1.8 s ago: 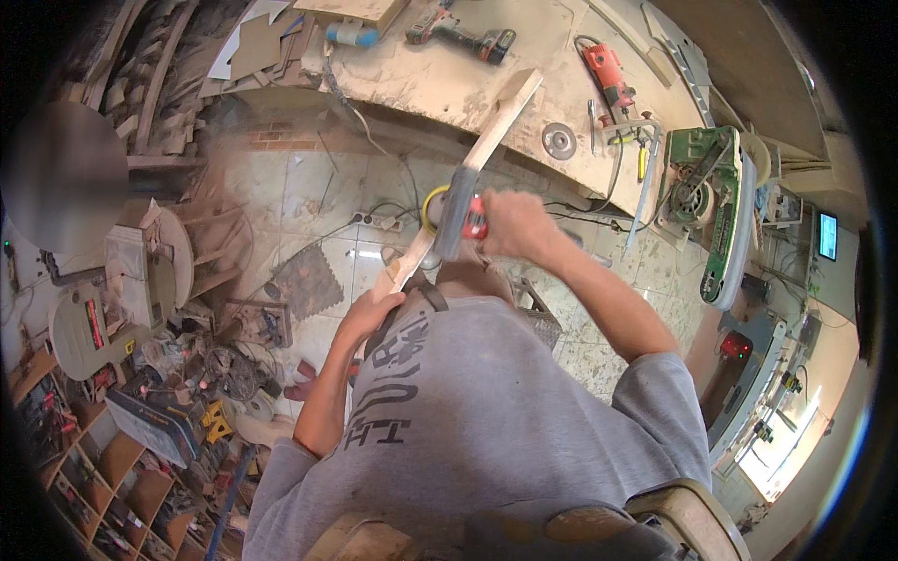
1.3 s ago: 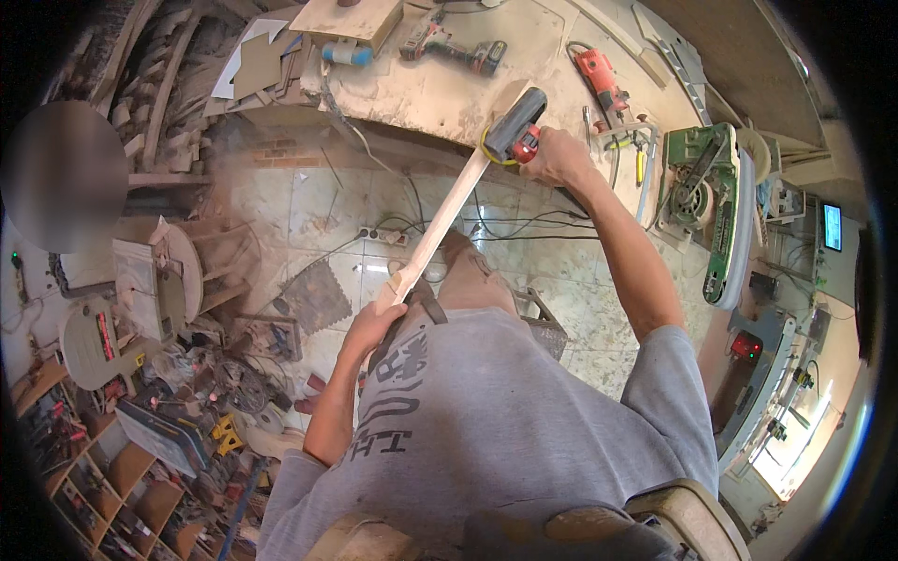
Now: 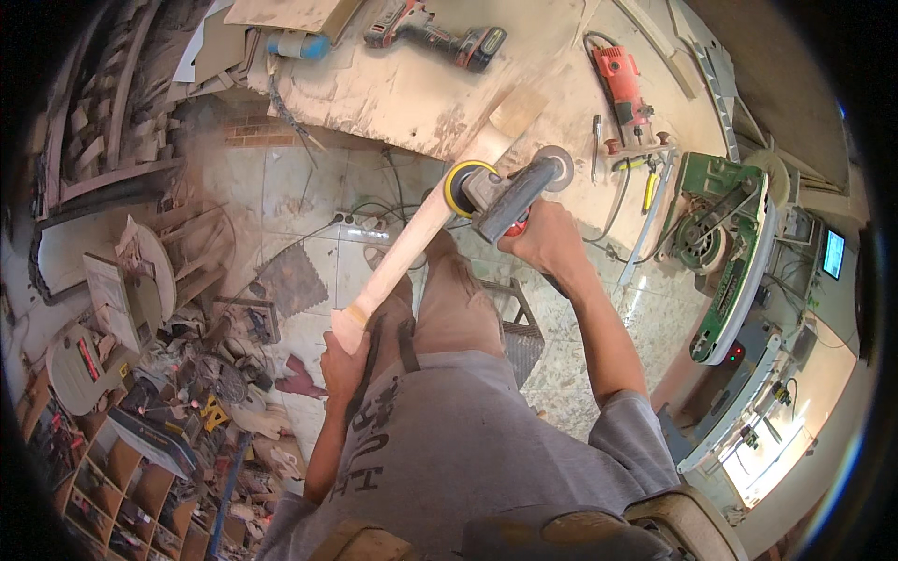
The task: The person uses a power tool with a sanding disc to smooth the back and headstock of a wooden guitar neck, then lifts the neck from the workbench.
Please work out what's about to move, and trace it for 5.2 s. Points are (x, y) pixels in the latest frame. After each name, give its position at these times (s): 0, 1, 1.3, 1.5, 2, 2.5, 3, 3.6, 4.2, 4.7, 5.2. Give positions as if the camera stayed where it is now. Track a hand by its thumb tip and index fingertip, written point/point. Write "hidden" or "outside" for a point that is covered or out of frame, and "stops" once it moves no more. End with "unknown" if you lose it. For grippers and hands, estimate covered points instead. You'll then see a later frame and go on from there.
wooden guitar neck: (421, 231) (420, 231) (423, 225) (420, 228) (433, 217) (429, 225) (411, 244) (412, 247) (398, 242) (400, 237) (413, 226)
red and black power sander with yellow disc: (508, 208) (510, 208) (516, 211) (517, 214) (536, 196) (526, 206) (507, 191) (494, 208) (455, 231) (482, 208) (546, 167)
left hand: (366, 336)/(336, 339) (368, 337)/(339, 340) (368, 339)/(344, 338) (368, 340)/(348, 336) (368, 342)/(357, 338) (370, 342)/(349, 338) (369, 344)/(337, 341) (372, 344)/(353, 338) (365, 342)/(330, 338) stops
right hand: (508, 234)/(530, 209) (509, 233)/(526, 217) (507, 230)/(520, 208) (503, 232)/(516, 207) (512, 221)/(523, 196) (527, 237)/(545, 218) (515, 228)/(538, 196) (506, 249)/(526, 214) (477, 270)/(499, 232) (485, 249)/(511, 217) (528, 209)/(553, 180)

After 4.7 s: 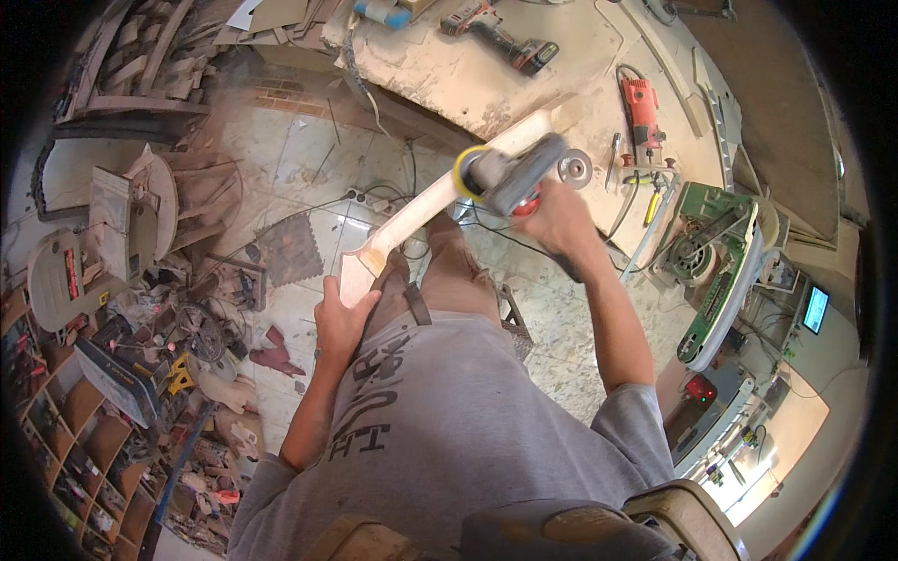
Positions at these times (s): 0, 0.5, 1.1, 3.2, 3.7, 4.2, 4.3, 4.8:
wooden guitar neck: (432, 201) (447, 193) (443, 181) (445, 144) (373, 133) (282, 152) (265, 151) (165, 113)
red and black power sander with yellow disc: (516, 184) (576, 164) (577, 181) (606, 134) (597, 99) (581, 100) stops
left hand: (375, 294)/(345, 288) (369, 291)/(345, 293) (364, 283)/(337, 280) (382, 236)/(377, 250) (348, 222)/(373, 245) (260, 160)/(307, 165) (240, 156)/(289, 155) (146, 120)/(190, 109)
right hand: (515, 218)/(539, 198) (557, 190)/(579, 173) (546, 200)/(565, 183) (584, 122)/(585, 120) (577, 88)/(582, 86) (569, 83)/(570, 82) stops

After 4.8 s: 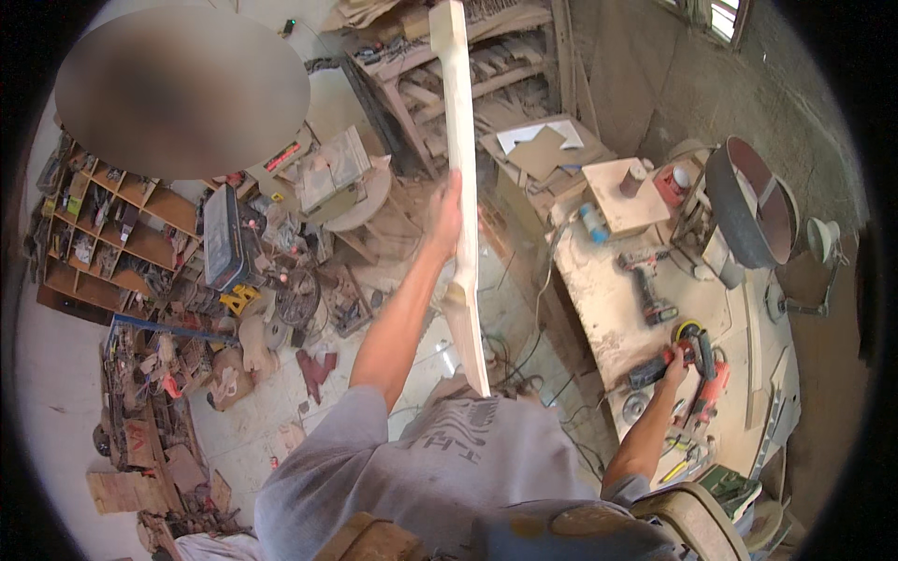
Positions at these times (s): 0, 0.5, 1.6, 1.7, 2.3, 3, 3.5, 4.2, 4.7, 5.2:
wooden guitar neck: (462, 175) (461, 192) (520, 278) (521, 282) (423, 334) (374, 318) (386, 298) (563, 329) (645, 452) (707, 486)
left hand: (454, 168)/(471, 187) (457, 200)/(467, 216) (507, 302)/(524, 290) (509, 306)/(525, 293) (451, 294)/(453, 286) (385, 324)/(386, 317) (394, 322)/(392, 310) (535, 361)/(556, 331) (599, 467)/(625, 443) (641, 499)/(666, 481)
right hand: (674, 344)/(676, 343) (673, 343)/(674, 344) (525, 523)/(529, 523) (521, 525)/(524, 525) (472, 550)/(474, 551) (532, 511)/(533, 511) (522, 522)/(524, 524) (447, 539)/(444, 541) (397, 509)/(395, 509) (428, 533)/(421, 532)

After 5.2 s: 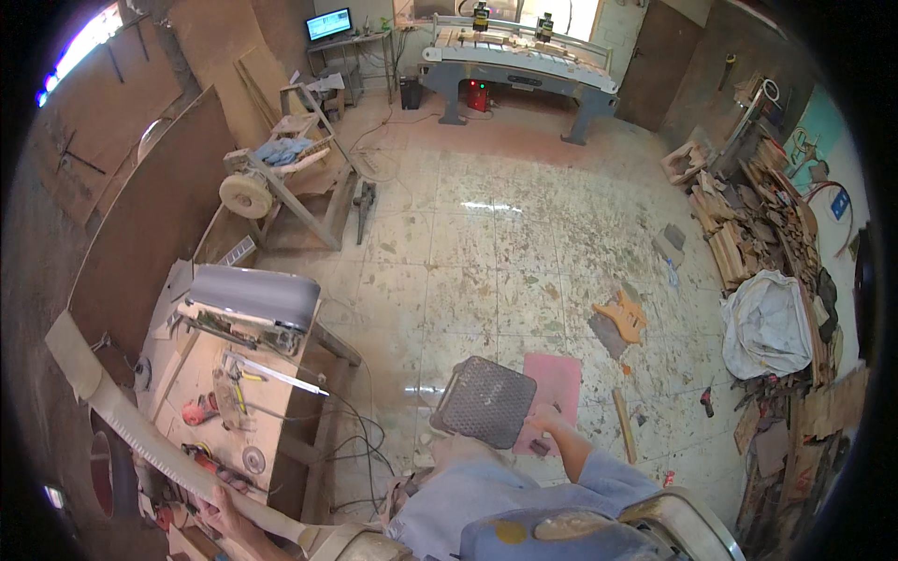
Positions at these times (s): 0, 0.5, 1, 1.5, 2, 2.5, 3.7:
wooden guitar neck: (168, 456) (128, 429) (89, 353) (99, 288) (114, 253) hidden (142, 323)
dark plastic stool: (485, 401) (486, 401) (487, 403) (493, 389) (508, 405) hidden hidden
left hand: (217, 487)/(204, 471) (181, 456)/(171, 441) (163, 379)/(153, 370) (175, 300)/(165, 294) (188, 268)/(176, 264) (181, 266)/(169, 261) (180, 376)/(163, 369)
right hand: (523, 423)/(533, 421) (493, 428)/(501, 426) (495, 397)/(506, 398) (493, 358)/(503, 358) (501, 376)/(504, 374) (477, 368)/(484, 367) (437, 299)/(442, 293)

